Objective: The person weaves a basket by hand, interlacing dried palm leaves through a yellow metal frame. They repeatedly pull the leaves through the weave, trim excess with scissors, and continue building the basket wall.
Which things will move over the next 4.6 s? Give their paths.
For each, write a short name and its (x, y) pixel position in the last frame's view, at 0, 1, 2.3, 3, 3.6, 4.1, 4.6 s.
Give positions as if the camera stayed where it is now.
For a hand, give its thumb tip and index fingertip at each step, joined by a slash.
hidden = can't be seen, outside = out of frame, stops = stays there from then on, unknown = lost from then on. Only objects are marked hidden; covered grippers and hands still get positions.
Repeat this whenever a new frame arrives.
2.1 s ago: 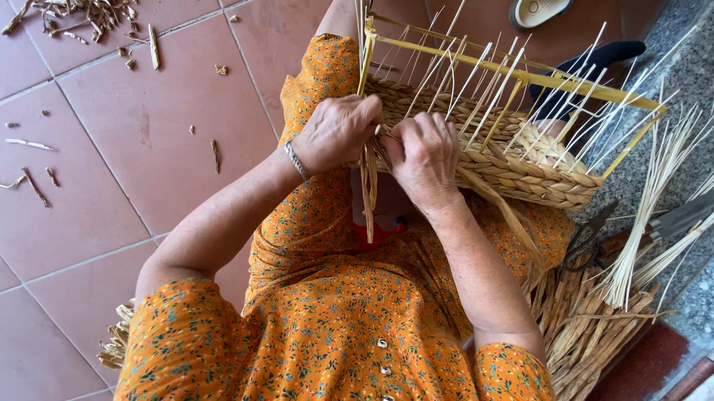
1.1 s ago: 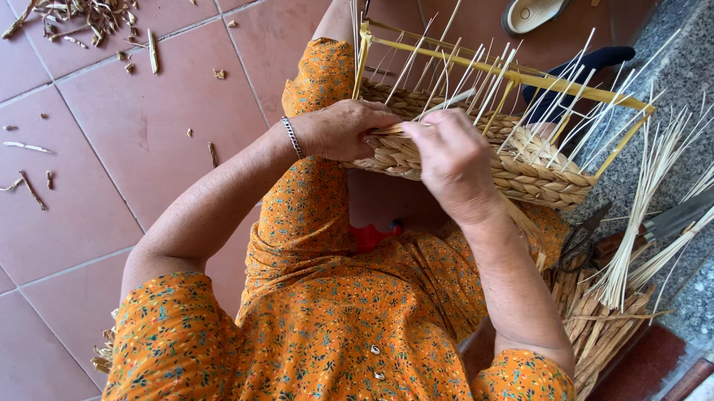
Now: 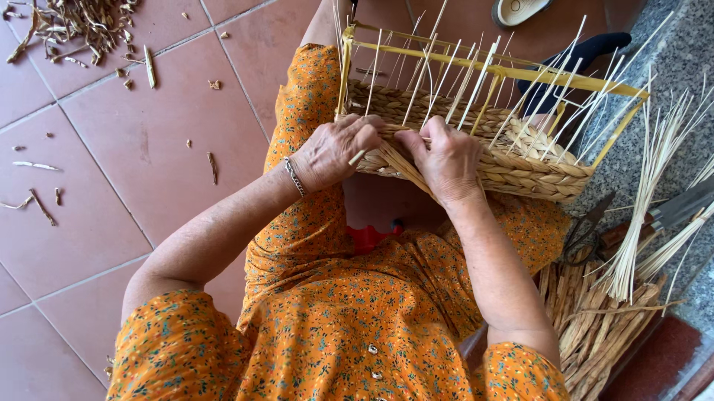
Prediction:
left hand: (366, 147)/(376, 138) (395, 127)/(404, 124) (400, 145)/(407, 132) (387, 154)/(393, 149) (407, 121)/(396, 115) (405, 131)/(421, 113) (419, 129)/(426, 123)
right hand: (398, 131)/(423, 138) (412, 184)/(429, 167) (414, 140)/(435, 132) (405, 117)/(424, 127) (414, 160)/(435, 169) (434, 186)/(484, 141) (428, 160)/(428, 156)

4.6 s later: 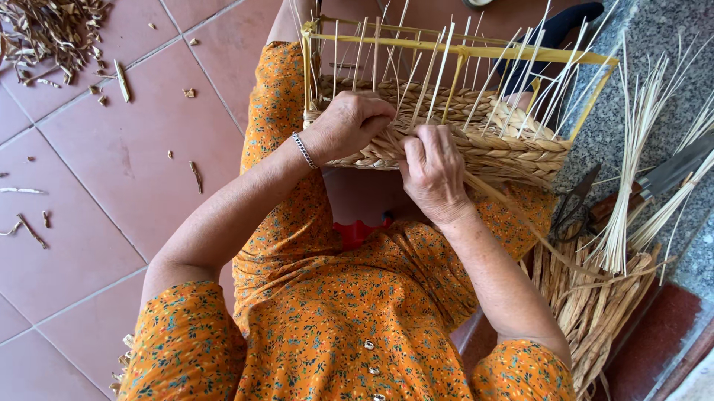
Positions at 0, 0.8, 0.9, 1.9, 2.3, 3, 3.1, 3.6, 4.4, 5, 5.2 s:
left hand: (397, 118)/(404, 111) (382, 157)/(386, 137) (402, 163)/(399, 129) (390, 125)/(381, 115) (379, 111)/(394, 51) (399, 136)/(417, 122) (396, 152)/(405, 135) (405, 138)/(407, 126) (402, 107)/(406, 99) (429, 111)/(432, 113) (403, 142)/(427, 111)
right hand: (411, 149)/(410, 145) (403, 109)/(406, 117) (416, 128)/(420, 142) (398, 129)/(410, 133) (481, 164)/(488, 175) (448, 124)/(452, 126) (434, 117)/(442, 115) (420, 131)/(428, 127) (424, 151)/(432, 144) (455, 142)/(449, 130) (446, 117)/(444, 116)

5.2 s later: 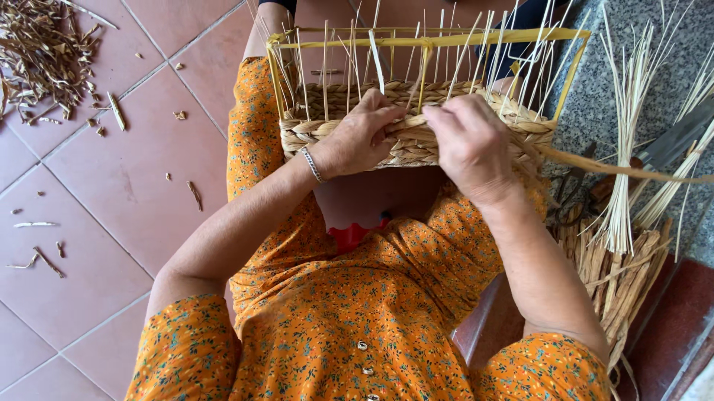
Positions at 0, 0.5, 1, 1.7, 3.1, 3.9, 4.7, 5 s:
woven basket with yellow metal frame: (422, 102) (417, 102) (413, 104) (407, 107) (413, 105) (418, 109) (395, 121) (396, 111)
left hand: (390, 141)/(410, 107) (419, 133)/(399, 123) (390, 148)/(390, 145) (394, 104)/(390, 90) (402, 97)/(407, 75) (282, 92)/(269, 85) (269, 33)/(266, 54) (269, 45)/(267, 60)
right hand: (429, 111)/(427, 111) (436, 120)/(433, 128) (397, 118)/(425, 116) (504, 162)/(522, 170) (419, 84)/(410, 77) (454, 98)/(450, 109) (455, 143)/(441, 157) (469, 151)/(459, 176)

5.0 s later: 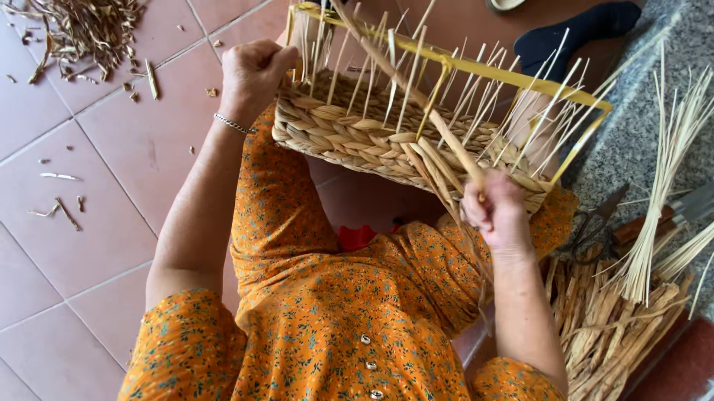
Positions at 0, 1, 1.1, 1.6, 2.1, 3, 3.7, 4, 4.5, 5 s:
woven basket with yellow metal frame: (422, 120) (408, 123) (406, 121) (411, 124) (410, 122) (409, 121) stops
left hand: (305, 36)/(301, 50) (452, 121)/(416, 127) (440, 113)/(423, 121) (410, 157)/(453, 141) (438, 151)/(444, 135) (442, 126)/(452, 75) (441, 157)/(461, 147) (450, 188)/(444, 165) (449, 161)/(448, 151) (453, 130)/(465, 115)
right hand: (490, 173)/(475, 197) (517, 225)/(521, 219) (457, 216)/(484, 204) (452, 159)/(449, 158) (461, 155)/(459, 156) (446, 165)/(457, 168) (478, 164)/(486, 169) (479, 149)/(484, 162) (454, 144)/(475, 154) (449, 182)/(472, 179)

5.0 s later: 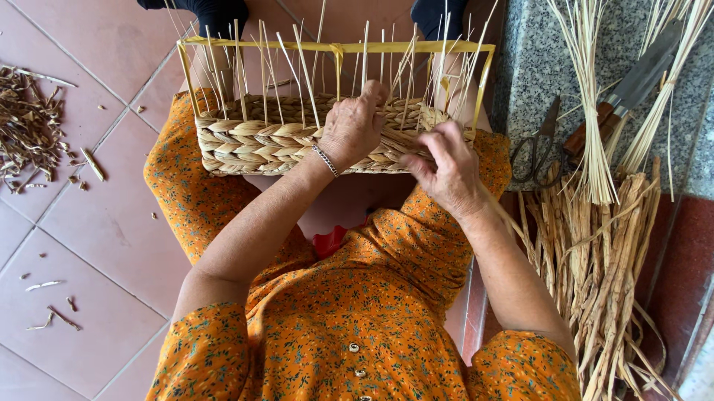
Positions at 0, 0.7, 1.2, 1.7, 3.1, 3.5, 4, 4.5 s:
woven basket with yellow metal frame: (337, 111) (332, 110) (328, 108) (308, 109) (288, 97) (315, 106) (329, 111) (327, 112)
dried palm leaf strand: hidden hidden hidden hidden (560, 281) (573, 209) (526, 163) (520, 147)
left hand: (385, 104)/(389, 86) (398, 150)/(413, 127) (405, 117)/(402, 114) (376, 105)/(376, 99) (344, 92)/(340, 84) (370, 120)/(370, 114) (382, 151)/(385, 145) (398, 121)/(389, 120)
right hand: (403, 153)/(422, 142) (419, 117)/(423, 112) (411, 123)/(420, 111) (419, 140)/(433, 143) (554, 223)/(563, 219) (534, 145)/(544, 144) (408, 131)/(423, 125) (402, 131)/(419, 131)

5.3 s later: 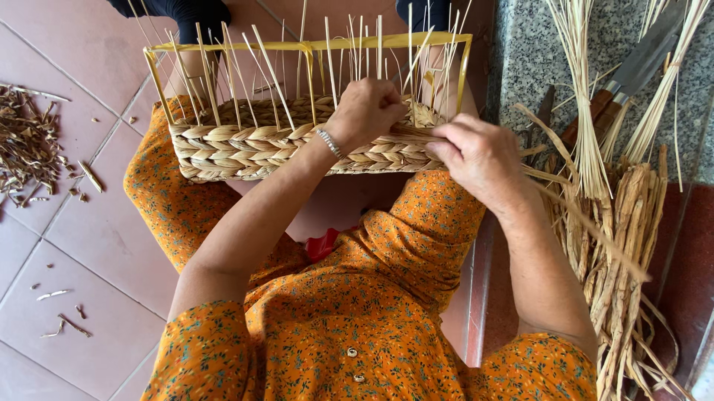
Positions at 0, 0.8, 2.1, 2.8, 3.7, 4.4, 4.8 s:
dried palm leaf strand: (547, 192) (573, 136) (523, 167) (536, 150) (520, 140) (520, 177) (567, 162)
left hand: (408, 103)/(404, 107) (401, 153)/(408, 121) (398, 92)/(415, 69) (405, 148)/(419, 121) (411, 103)/(411, 104) (402, 106)/(411, 106) (418, 121)/(440, 111)
right hand: (430, 146)/(436, 140) (424, 110)/(431, 110) (445, 141)/(458, 140) (434, 116)/(443, 119) (420, 117)/(442, 114) (437, 168)/(450, 140) (455, 142)/(453, 129)

